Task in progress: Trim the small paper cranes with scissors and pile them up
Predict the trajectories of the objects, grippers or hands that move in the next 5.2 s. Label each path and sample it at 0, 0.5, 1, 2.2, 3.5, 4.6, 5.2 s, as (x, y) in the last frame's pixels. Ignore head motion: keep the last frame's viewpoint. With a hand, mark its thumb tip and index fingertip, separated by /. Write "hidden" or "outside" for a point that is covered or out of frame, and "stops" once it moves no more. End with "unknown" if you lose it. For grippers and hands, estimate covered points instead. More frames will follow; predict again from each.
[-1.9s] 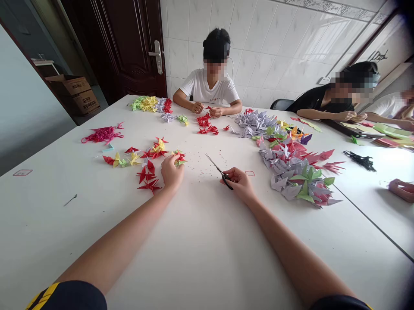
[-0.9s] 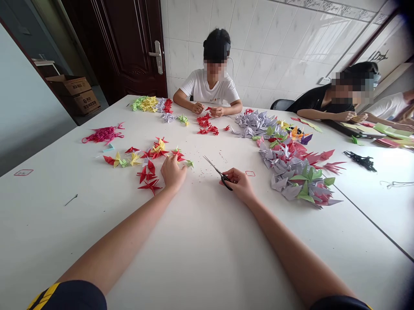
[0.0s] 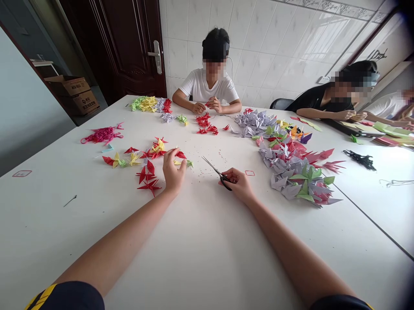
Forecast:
small red paper crane: (180, 155) (187, 162) (189, 163) (193, 165) (193, 164) (196, 166) (197, 167)
left hand: (183, 160)/(181, 149) (193, 163)/(191, 154) (194, 164)/(194, 158) (194, 162)/(195, 162) (192, 162)/(193, 162) (198, 163)/(193, 159) (200, 163)/(196, 162)

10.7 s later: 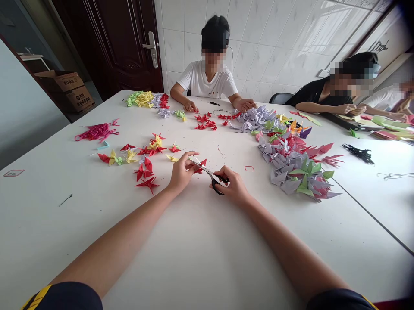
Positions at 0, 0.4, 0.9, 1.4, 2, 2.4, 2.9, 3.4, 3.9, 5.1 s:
small red paper crane: (201, 166) (196, 163) (191, 158) (190, 158) stops
left hand: (202, 164)/(199, 155) (198, 161)/(195, 153) (189, 158)/(189, 158) (188, 158)/(189, 158) (189, 158)/(189, 158) (189, 158)/(189, 158) (190, 157)/(190, 156) (191, 157)/(190, 157) (191, 157)/(190, 157) (188, 159)/(193, 155)
right hand: (212, 185)/(217, 179) (214, 184)/(218, 176) (220, 183)/(220, 178) (221, 182)/(220, 177) (221, 182)/(219, 177) (221, 182)/(218, 177) (222, 181)/(219, 176) (222, 180)/(218, 177) (223, 178)/(218, 175) (219, 182)/(219, 177)

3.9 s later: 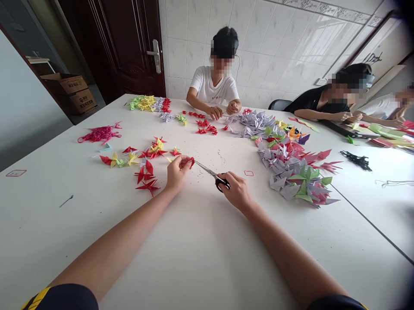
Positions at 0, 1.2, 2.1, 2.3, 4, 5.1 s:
black-handled scissors: (215, 176) (214, 178) (215, 179) (215, 179) hidden (210, 147)
small red paper crane: (190, 162) (189, 161) (188, 161) (188, 164) (197, 156) (197, 156)
left hand: (192, 161)/(191, 161) (189, 163)/(194, 159) (190, 157)/(188, 158) (190, 158)/(190, 160) (178, 155)/(180, 158) (177, 157)/(180, 157)

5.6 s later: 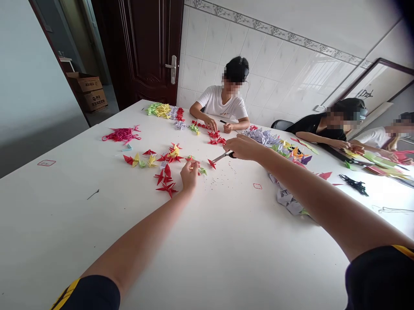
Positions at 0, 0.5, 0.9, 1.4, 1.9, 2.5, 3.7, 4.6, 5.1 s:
black-handled scissors: (224, 155) (228, 157) (242, 134) (220, 156) (209, 163) (209, 163) (234, 186) stops
small red paper crane: (212, 164) (215, 164) (221, 123) hidden hidden hidden hidden hidden hidden
small red paper crane: (190, 158) (190, 158) (190, 158) (190, 158) (190, 158) (188, 161) (208, 171) stops
left hand: (198, 163)/(199, 164) (197, 163)/(199, 164) (197, 163)/(199, 164) (200, 164)/(202, 164) (201, 164)/(203, 166) (201, 164)/(203, 166) (215, 168)/(212, 165) stops
right hand: (232, 153)/(229, 155) (238, 155)/(232, 155) (243, 139)/(244, 133) (222, 160)/(225, 156) (212, 168)/(214, 165) (211, 167)/(212, 164) (238, 193)/(237, 189) (236, 195)/(237, 189) (236, 197)/(237, 192)

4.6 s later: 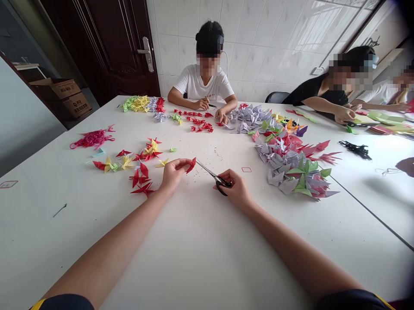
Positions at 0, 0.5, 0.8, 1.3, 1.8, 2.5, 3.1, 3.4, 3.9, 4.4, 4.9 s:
small red paper crane: (191, 164) (191, 164) (191, 162) (193, 164) (196, 168) (196, 169) (196, 170) (198, 172) stops
left hand: (193, 164)/(191, 162) (191, 163)/(191, 161) (190, 163)/(190, 161) (194, 164)/(191, 160) (198, 167)/(193, 158) (198, 168)/(192, 158) (198, 168)/(193, 158) stops
right hand: (217, 186)/(219, 180) (217, 189)/(218, 183) (217, 189)/(218, 184) (215, 188)/(218, 184) (215, 189)/(218, 185) (212, 191)/(217, 188) (214, 190)/(218, 187) (211, 192)/(217, 188) stops

